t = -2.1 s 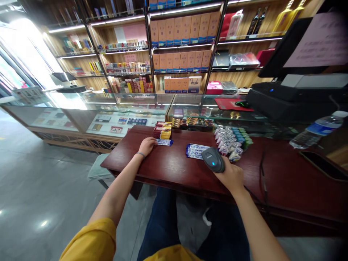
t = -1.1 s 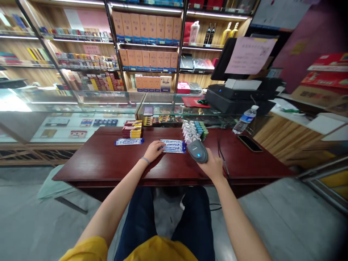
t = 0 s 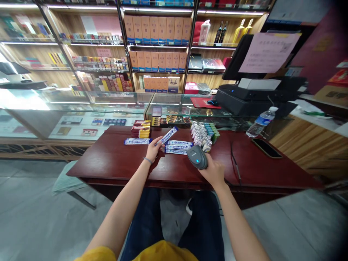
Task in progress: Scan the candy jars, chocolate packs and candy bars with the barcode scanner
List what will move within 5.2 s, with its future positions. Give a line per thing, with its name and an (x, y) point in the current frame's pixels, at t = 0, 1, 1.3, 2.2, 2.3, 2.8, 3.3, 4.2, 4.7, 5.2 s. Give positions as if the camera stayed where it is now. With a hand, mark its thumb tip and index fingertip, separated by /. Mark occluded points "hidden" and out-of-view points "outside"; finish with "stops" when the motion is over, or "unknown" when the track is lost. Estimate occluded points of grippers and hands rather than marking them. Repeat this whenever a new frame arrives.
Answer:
blue and white candy bar: (167, 136) (167, 137) (165, 134) (162, 135) (165, 136) (168, 138) (160, 134) (138, 142) (137, 142) (136, 145)
left hand: (163, 142)/(163, 137) (165, 142)/(164, 136) (162, 139)/(164, 136) (164, 141)/(163, 139) (163, 141)/(164, 138) (163, 142)/(164, 140) (158, 138)/(159, 136) (131, 147)/(135, 144) (132, 144)/(135, 144) (136, 144)/(137, 142)
right hand: (199, 162)/(202, 155) (193, 160)/(195, 153) (193, 160)/(195, 153) (193, 159)/(197, 153) (193, 160)/(196, 153) (192, 161)/(194, 154) (194, 159)/(197, 152) (194, 159)/(198, 151) (192, 159)/(196, 152) (196, 159)/(200, 151)

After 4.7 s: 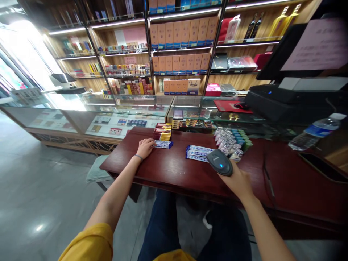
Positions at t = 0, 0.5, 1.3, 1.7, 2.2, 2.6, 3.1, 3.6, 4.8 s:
gray handheld barcode scanner: (220, 162) (224, 163) (233, 169) (231, 170) (230, 166) (206, 163) (201, 166) (205, 167) (205, 166)
blue and white candy bar: hidden hidden (204, 155) (204, 154) (189, 144) (172, 143) (170, 142) (164, 142) (159, 144)
left hand: (153, 146)/(156, 146) (158, 147)/(159, 145) (196, 156)/(197, 150) (196, 154)/(196, 153) (182, 147)/(184, 148) (165, 145)/(166, 148) (163, 145)/(164, 148) (158, 145)/(160, 143) (150, 148)/(156, 145)
right hand: (219, 169)/(224, 162) (224, 170)/(229, 162) (235, 175)/(239, 170) (234, 176)/(236, 170) (229, 173)/(234, 167) (207, 172)/(211, 161) (203, 174)/(204, 165) (206, 173)/(207, 164) (207, 172)/(208, 164)

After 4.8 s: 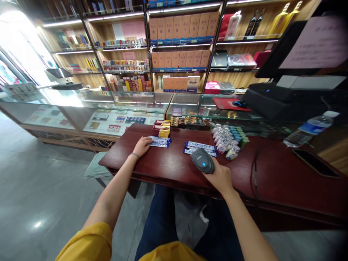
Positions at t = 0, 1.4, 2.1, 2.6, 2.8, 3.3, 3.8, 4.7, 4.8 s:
gray handheld barcode scanner: (203, 161) (239, 170) (217, 158) (203, 160) (201, 161) (202, 161) (202, 160) (205, 160) (205, 161)
blue and white candy bar: hidden (203, 155) (191, 140) (183, 140) (181, 139) (181, 141) (182, 137) (157, 144) (157, 144)
left hand: (149, 144)/(154, 141) (194, 156)/(194, 152) (183, 144)/(184, 144) (177, 143)/(176, 141) (176, 142)/(175, 140) (176, 143)/(175, 141) (174, 141)/(173, 140) (151, 146)/(153, 143) (150, 146)/(153, 142)
right hand: (204, 167)/(206, 160) (239, 177)/(243, 172) (220, 164)/(222, 158) (207, 164)/(208, 156) (207, 166)/(207, 157) (207, 166)/(207, 159) (207, 165)/(207, 158) (210, 164)/(210, 157) (210, 164)/(210, 157)

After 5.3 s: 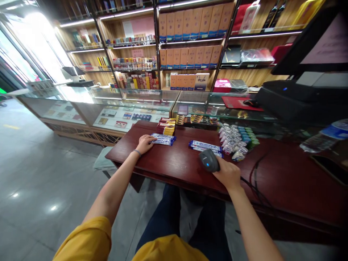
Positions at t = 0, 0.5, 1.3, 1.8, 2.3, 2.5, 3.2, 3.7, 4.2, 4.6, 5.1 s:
blue and white candy bar: hidden (205, 144) (206, 145) (198, 135) (193, 136) (194, 136) (187, 136) (166, 143) (161, 144) (162, 143) (158, 143)
left hand: (153, 143)/(157, 139) (179, 145)/(182, 140) (197, 147)/(199, 143) (189, 138)/(190, 136) (184, 137)/(183, 136) (184, 137)/(183, 136) (178, 139)/(177, 138) (159, 143)/(159, 142) (153, 143)/(156, 140) (152, 143)/(156, 141) (183, 147)/(187, 143)

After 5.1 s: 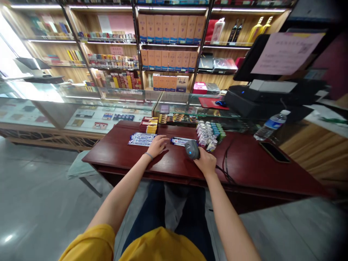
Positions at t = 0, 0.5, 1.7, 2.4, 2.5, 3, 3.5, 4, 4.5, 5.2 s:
blue and white candy bar: (182, 140) (183, 140) (176, 134) (177, 132) (176, 134) (149, 142) (141, 143) stops
left hand: (165, 143)/(169, 140) (175, 145)/(179, 140) (167, 137)/(169, 138) (167, 136)/(169, 136) (166, 137)/(167, 135) (142, 138)/(144, 137) (134, 143)/(138, 140) (134, 142)/(139, 139) (141, 140)/(143, 137) (179, 144)/(182, 141)

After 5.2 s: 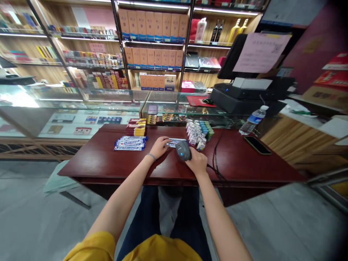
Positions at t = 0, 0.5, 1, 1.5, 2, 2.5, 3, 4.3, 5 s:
gray handheld barcode scanner: (183, 151) (196, 152) (198, 155) (196, 156) (194, 158) (194, 157) (194, 158) (195, 156) (197, 155)
blue and white candy bar: (172, 144) (177, 146) (177, 147) (173, 142) (173, 140) (169, 140) (142, 142) (133, 145) (133, 145)
left hand: (169, 146)/(172, 142) (170, 148)/(172, 143) (171, 148)/(171, 146) (166, 142)/(167, 143) (165, 141)/(166, 143) (163, 140)/(163, 142) (135, 144)/(135, 144) (128, 147)/(132, 141) (176, 142)/(178, 138)
right hand: (186, 155)/(189, 148) (199, 156)/(200, 149) (201, 157)/(203, 152) (199, 159)/(200, 152) (198, 161)/(198, 154) (199, 161)/(197, 153) (199, 160)/(197, 153) (198, 159)/(198, 152) (202, 158)/(202, 152)

